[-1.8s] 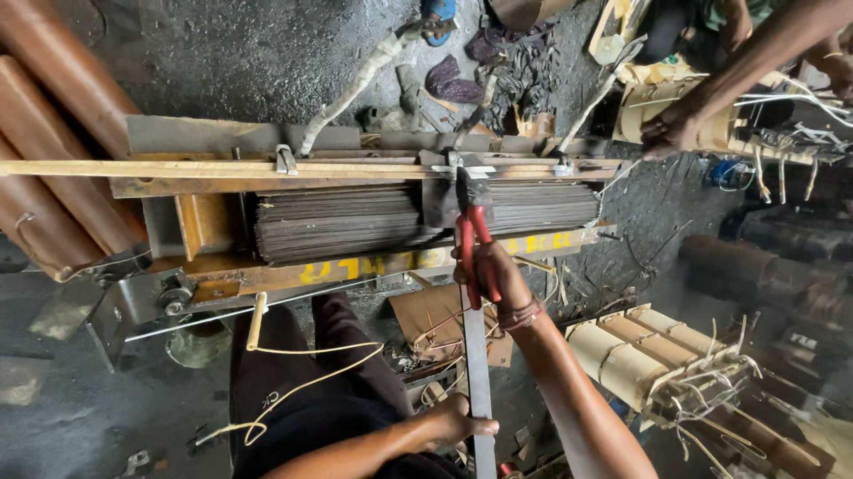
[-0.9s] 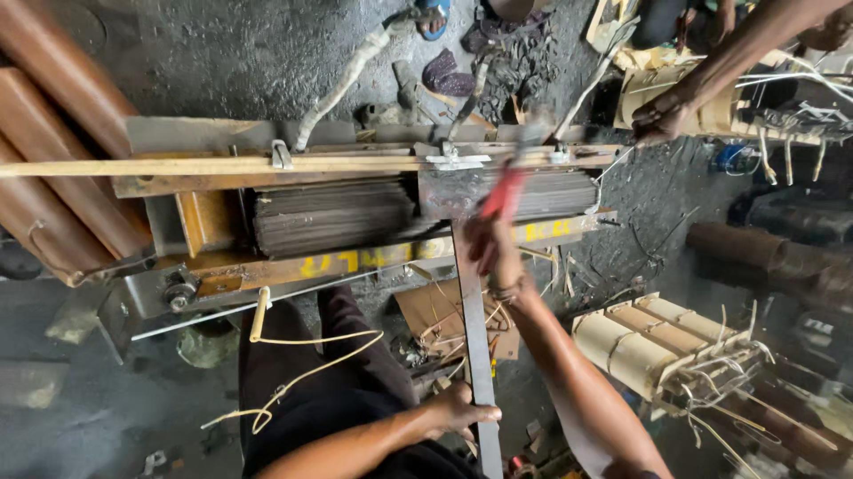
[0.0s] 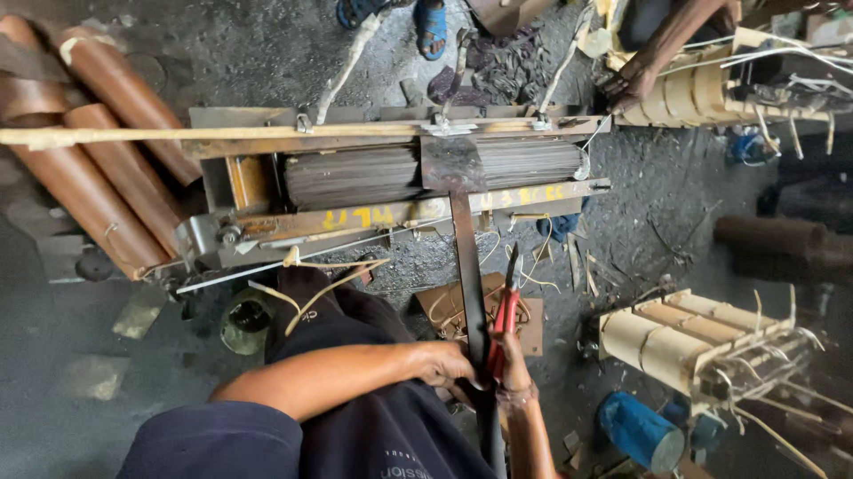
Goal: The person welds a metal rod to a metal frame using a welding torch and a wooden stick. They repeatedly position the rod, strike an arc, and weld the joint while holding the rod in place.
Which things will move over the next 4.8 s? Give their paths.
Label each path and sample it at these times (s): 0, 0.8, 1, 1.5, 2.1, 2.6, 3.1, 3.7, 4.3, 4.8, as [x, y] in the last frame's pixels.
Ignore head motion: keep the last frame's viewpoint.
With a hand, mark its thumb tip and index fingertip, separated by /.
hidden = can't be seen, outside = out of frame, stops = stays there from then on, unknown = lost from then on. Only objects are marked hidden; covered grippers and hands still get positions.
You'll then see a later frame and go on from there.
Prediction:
red-handled pliers: [507, 306] [552, 271] [575, 251] [569, 227] [581, 269] [529, 290] [499, 341] [491, 409] [449, 373] [430, 344]
flat metal bar with square plate: [469, 273] [477, 238] [495, 226] [491, 214] [503, 230] [461, 251] [438, 289] [442, 332] [391, 310] [375, 295]
long pale wood-like strips: [300, 132] [300, 132] [300, 132] [300, 132] [300, 132] [300, 132] [300, 132] [333, 136] stops
left hand: [481, 383]/[487, 379] [394, 351]/[388, 346] [406, 352]/[399, 350] [385, 362]/[382, 358] [352, 354]/[348, 351] [292, 361]/[285, 354] [131, 232]/[133, 227] [197, 138]/[182, 144] [197, 148]/[186, 155] [193, 158]/[181, 167]
right hand: [501, 336]/[492, 331] [547, 303]/[535, 291] [572, 286]/[561, 275] [566, 263]/[555, 238] [573, 304]/[563, 283] [522, 322]/[512, 309] [483, 378]/[481, 364] [458, 447]/[462, 424] [421, 419]/[430, 396] [405, 385]/[410, 369]

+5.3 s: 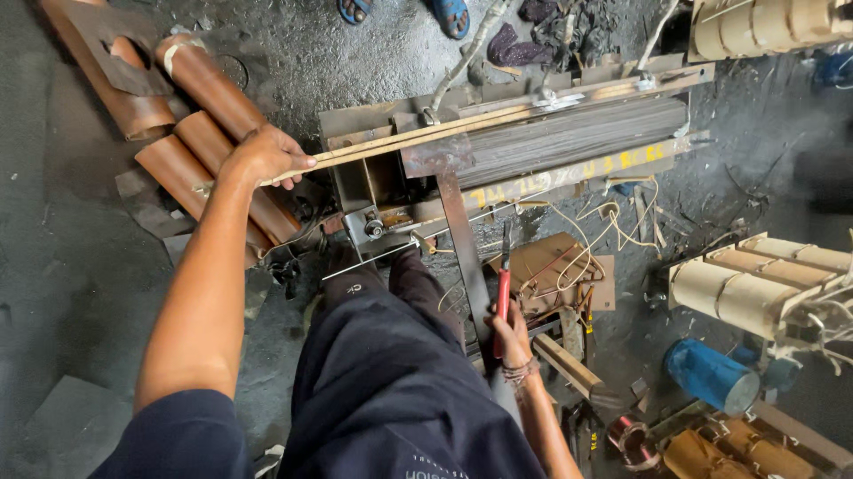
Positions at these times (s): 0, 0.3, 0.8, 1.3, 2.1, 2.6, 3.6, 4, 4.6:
red-handled pliers: [504, 286] [503, 287] [522, 300] [516, 303] [549, 216] [522, 179] [526, 327] [505, 321] [516, 206]
flat metal bar with square plate: [468, 266] [465, 263] [450, 252] [451, 248] [467, 263] stops
long pale wood-like strips: [433, 129] [436, 130] [448, 127] [448, 127] [415, 140] [412, 137] [408, 125] [410, 125] [414, 131]
left hand: [317, 162]/[306, 169] [311, 160]/[302, 161] [485, 317]/[487, 304] [509, 343]/[494, 308] [245, 183]/[236, 183] [254, 170]/[247, 171] [249, 148]/[228, 146] [254, 147]/[235, 148] [265, 164]/[258, 167]
right hand: [494, 316]/[494, 304] [488, 321]/[490, 312] [514, 337]/[508, 316] [511, 341]/[497, 317] [551, 252]/[529, 247] [527, 216]/[513, 219] [521, 360]/[505, 348] [506, 349]/[493, 332] [561, 237]/[527, 240]

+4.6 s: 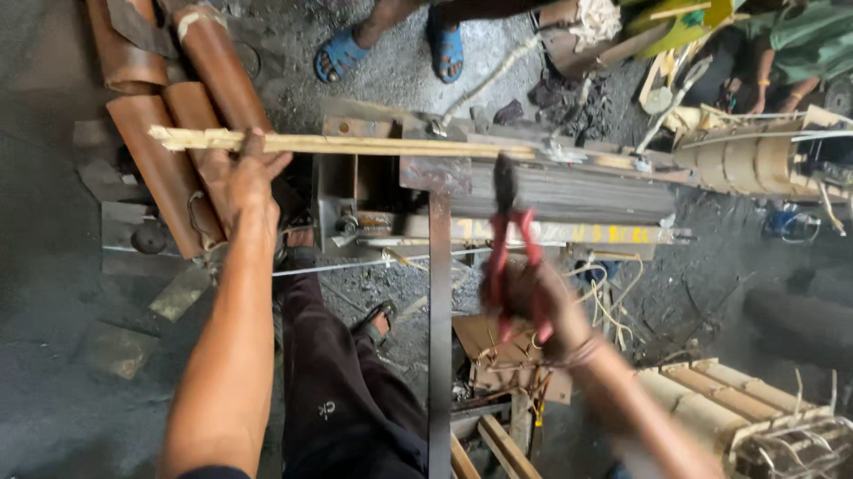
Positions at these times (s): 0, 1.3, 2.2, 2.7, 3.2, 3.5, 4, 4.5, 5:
red-handled pliers: [512, 237] [613, 93] [743, 112] [547, 172] [440, 187] [651, 133] [448, 173] [479, 157] [503, 190]
left hand: [255, 128]/[246, 130] [260, 128]/[254, 134] [256, 115]/[237, 115] [260, 114]/[247, 111] [269, 100]/[255, 105] [269, 103]/[257, 109] [266, 101]/[256, 113] [265, 112]/[254, 122] [267, 99]/[254, 111]
right hand: [555, 277]/[514, 278] [577, 150]/[548, 140] [638, 160]/[636, 126] [555, 157]/[529, 145] [475, 196]/[455, 214] [561, 175]/[569, 142] [482, 177]/[470, 194] [509, 161]/[482, 178] [515, 232]/[503, 266]

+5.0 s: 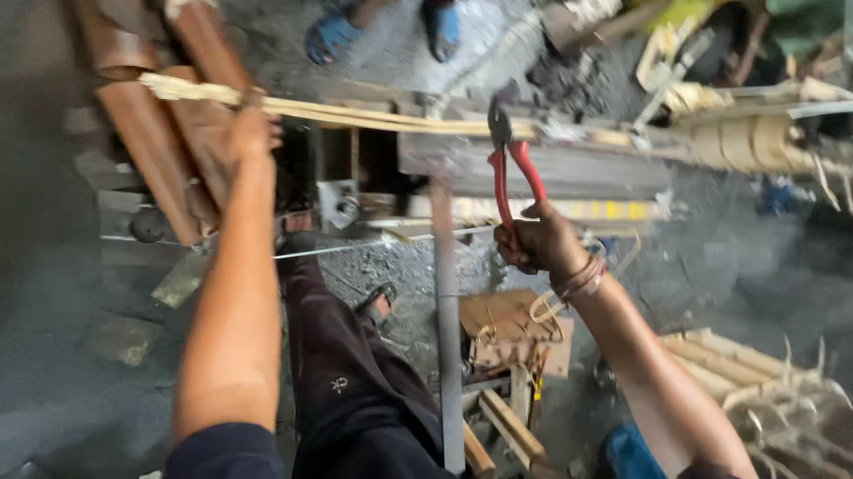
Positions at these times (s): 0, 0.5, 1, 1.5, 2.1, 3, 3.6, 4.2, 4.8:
red-handled pliers: [510, 162] [501, 307] [611, 249] [479, 108] [468, 84] [568, 48] [530, 77] [467, 92] [454, 111]
long pale wood-like strips: [420, 125] [421, 124] [421, 124] [403, 138] [403, 140] [414, 132] [412, 132] [405, 128] [399, 117]
left hand: [258, 70]/[244, 83] [491, 297]/[530, 268] [413, 235]/[408, 219] [213, 87]/[195, 78] [223, 85]/[207, 82] [238, 76]/[214, 63] [238, 60]/[218, 46] [239, 41]/[214, 32] [242, 28]/[213, 15]
right hand: [524, 207]/[511, 242] [540, 353]/[544, 346] [693, 248]/[653, 234] [522, 79]/[522, 79] [499, 45]/[496, 41] [578, 78]/[571, 52] [602, 52]/[575, 27] [497, 48]/[499, 22] [520, 51]/[489, 56]

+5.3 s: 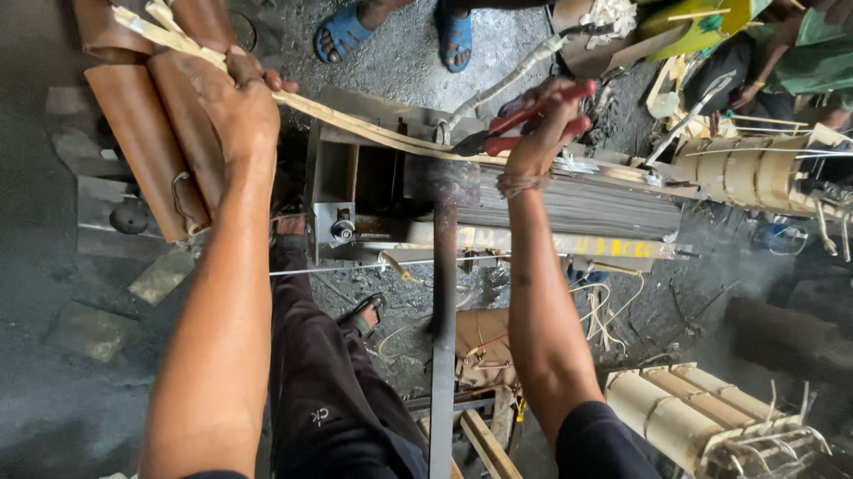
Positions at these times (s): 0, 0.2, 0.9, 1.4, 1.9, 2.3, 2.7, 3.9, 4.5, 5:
red-handled pliers: [513, 134] [597, 105] [534, 133] [552, 208] [506, 278] [469, 359] [501, 392] [564, 431] outside [508, 469]
long pale wood-like strips: [424, 149] [424, 149] [425, 149] [418, 142] [416, 134] [409, 133] [415, 145] [437, 153] stops
left hand: [238, 37]/[214, 30] [239, 34]/[225, 29] [240, 21]/[228, 16] [238, 29]/[210, 18] [227, 14]/outside [221, 9]/outside [234, 38]/[207, 28] [507, 451]/[571, 408] outside/[530, 420] [459, 467]/[506, 403]
right hand: [587, 71]/[559, 71] [622, 86]/[595, 66] [590, 82]/[597, 60] [582, 185]/[587, 177] [530, 287]/[534, 286] [479, 369]/[485, 379] [522, 410]/[519, 414] outside outside outside

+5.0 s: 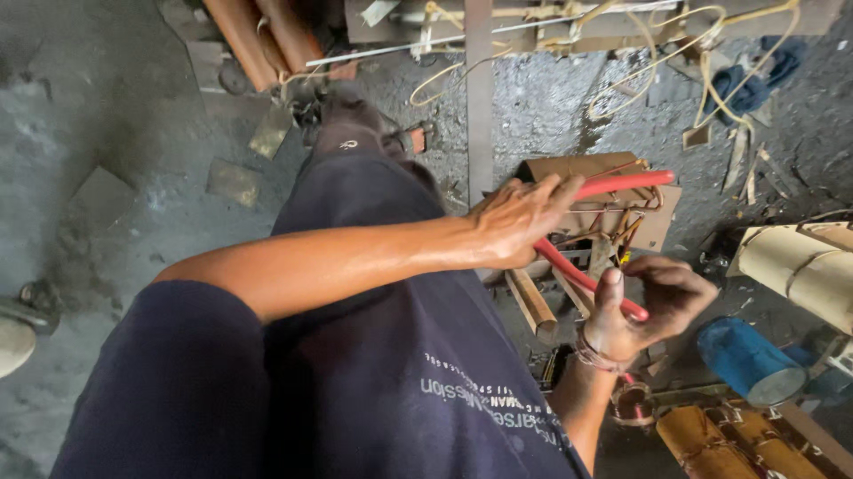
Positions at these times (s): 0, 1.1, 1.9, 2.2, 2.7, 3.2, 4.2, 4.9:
red-handled pliers: [566, 226] [541, 183] outside outside outside outside outside outside
left hand: [519, 240]/[573, 171] outside outside outside outside outside outside outside
right hand: [606, 265]/[658, 279] [488, 232]/[544, 219] [532, 57]/[586, 44] [556, 2]/outside [569, 3]/outside outside outside outside

